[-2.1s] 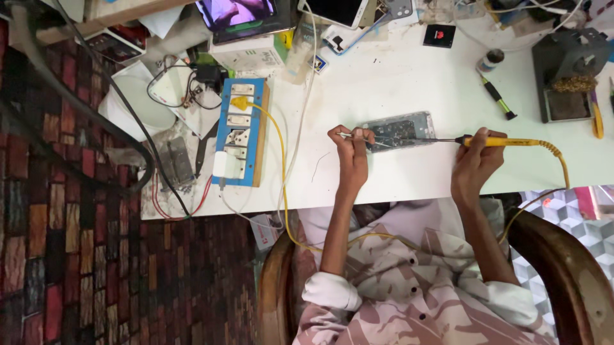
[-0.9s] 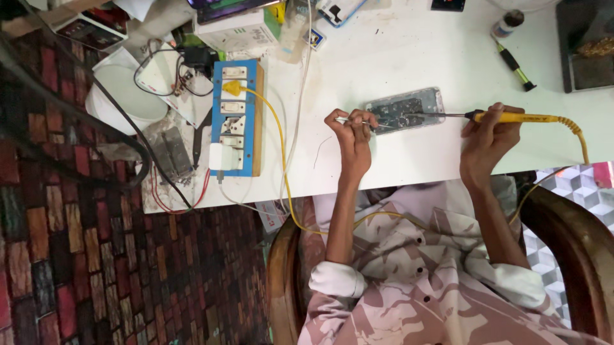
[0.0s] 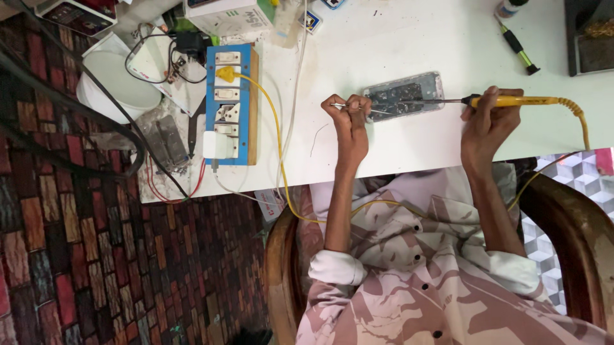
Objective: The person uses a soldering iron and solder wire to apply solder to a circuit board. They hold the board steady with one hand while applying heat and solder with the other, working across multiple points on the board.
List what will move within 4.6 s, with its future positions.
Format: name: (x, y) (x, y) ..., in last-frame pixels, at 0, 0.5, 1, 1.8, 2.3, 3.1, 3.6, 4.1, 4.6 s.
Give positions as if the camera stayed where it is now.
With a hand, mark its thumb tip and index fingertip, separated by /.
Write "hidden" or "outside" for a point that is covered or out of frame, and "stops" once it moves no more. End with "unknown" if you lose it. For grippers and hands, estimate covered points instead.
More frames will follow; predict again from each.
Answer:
yellow soldering iron: (495, 101) (503, 102) (503, 101) (503, 100) (502, 101) (504, 98) (503, 95) stops

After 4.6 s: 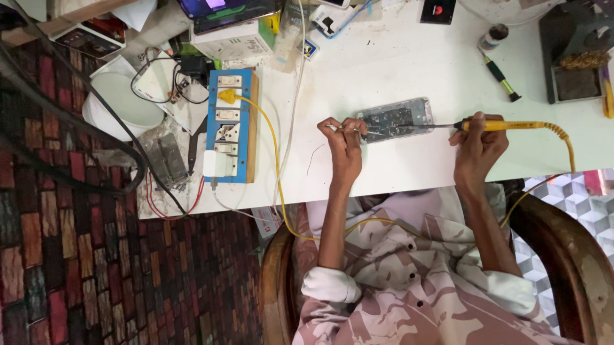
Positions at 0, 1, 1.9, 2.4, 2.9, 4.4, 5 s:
yellow soldering iron: (486, 125) (490, 124) (487, 116) (493, 112) (491, 106) (502, 99) (498, 98)
metal tweezers: (355, 130) (355, 129) (356, 123) (357, 118) (358, 114) (361, 104) (361, 105)
left hand: (351, 124)/(343, 127) (350, 121)/(341, 123) (352, 116)/(343, 120) (353, 110)/(343, 114) (353, 106)/(344, 109) (359, 95)/(350, 99) (360, 95)/(348, 100)
right hand: (480, 115)/(470, 124) (487, 109)/(478, 121) (485, 104)/(473, 113) (494, 98)/(480, 108) (487, 94)/(477, 102) (497, 85)/(489, 96) (494, 83)/(487, 95)

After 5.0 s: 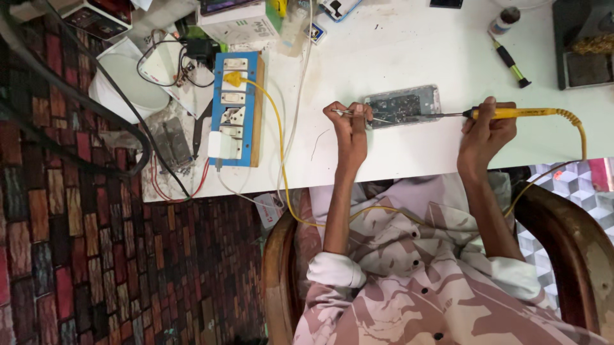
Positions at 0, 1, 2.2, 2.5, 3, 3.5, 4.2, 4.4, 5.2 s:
yellow soldering iron: (495, 113) (502, 114) (509, 110) (504, 106) (504, 100) (502, 95) (495, 98) stops
metal tweezers: (361, 116) (364, 116) (369, 115) (368, 113) (366, 107) (367, 101) (365, 107) stops
left hand: (360, 106)/(348, 111) (363, 106)/(352, 111) (365, 107)/(356, 109) (365, 107)/(356, 109) (359, 102)/(353, 103) (359, 98)/(354, 96) (362, 100)/(354, 103) (364, 102)/(354, 102) (368, 100)/(354, 95)
right hand: (491, 98)/(484, 109) (501, 100)/(496, 108) (511, 96)/(500, 106) (504, 95)/(494, 104) (504, 89)/(494, 98) (502, 83)/(493, 90) (491, 85)/(483, 93) stops

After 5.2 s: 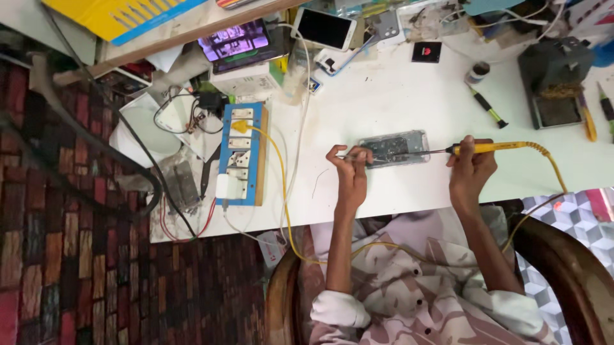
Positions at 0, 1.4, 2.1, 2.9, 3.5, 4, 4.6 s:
yellow soldering iron: (476, 148) (487, 143) (482, 141) (481, 138) (483, 137) (492, 130) (507, 122)
metal tweezers: (361, 159) (363, 153) (361, 151) (360, 149) (357, 148) (359, 142) (366, 135)
left hand: (363, 152)/(350, 149) (365, 152)/(353, 149) (365, 146)/(350, 147) (363, 142)/(349, 144) (362, 142)/(348, 143) (366, 137)/(350, 138) (370, 129)/(353, 130)
right hand: (469, 136)/(463, 146) (483, 133)/(478, 142) (477, 130)/(471, 139) (474, 126)/(469, 136) (476, 125)/(468, 136) (487, 118)/(478, 130) (506, 109)/(495, 118)

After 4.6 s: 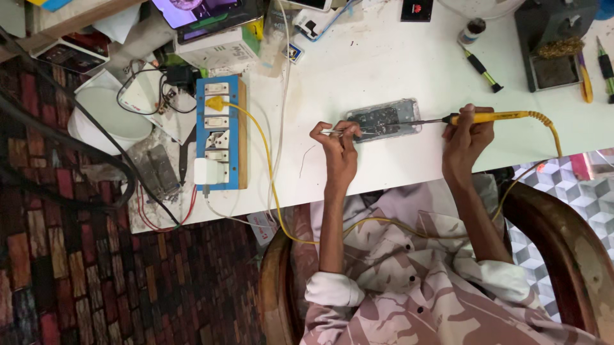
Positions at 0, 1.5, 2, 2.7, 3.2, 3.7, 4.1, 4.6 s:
left hand: (351, 127)/(335, 128) (348, 125)/(336, 122) (345, 123)/(335, 120) (341, 117)/(331, 116) (344, 120)/(334, 120) (348, 121)/(337, 120) (353, 122)/(340, 119) (353, 125)/(340, 120)

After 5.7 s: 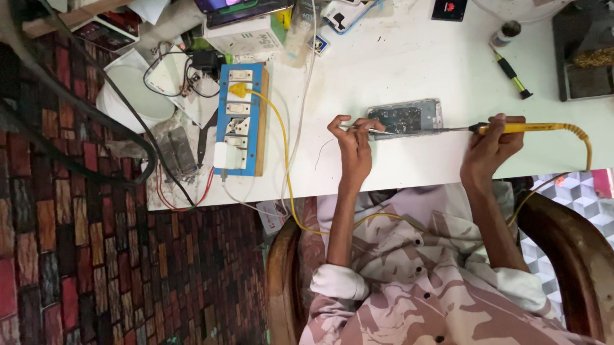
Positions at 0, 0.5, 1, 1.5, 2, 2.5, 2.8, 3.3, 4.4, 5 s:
left hand: (361, 125)/(354, 119) (359, 120)/(353, 118) (360, 123)/(352, 118) (358, 125)/(349, 121) (358, 127)/(348, 127) (358, 128)/(349, 133) (358, 127)/(350, 133) (360, 126)/(355, 129) (351, 126)/(345, 124) (361, 120)/(355, 126)

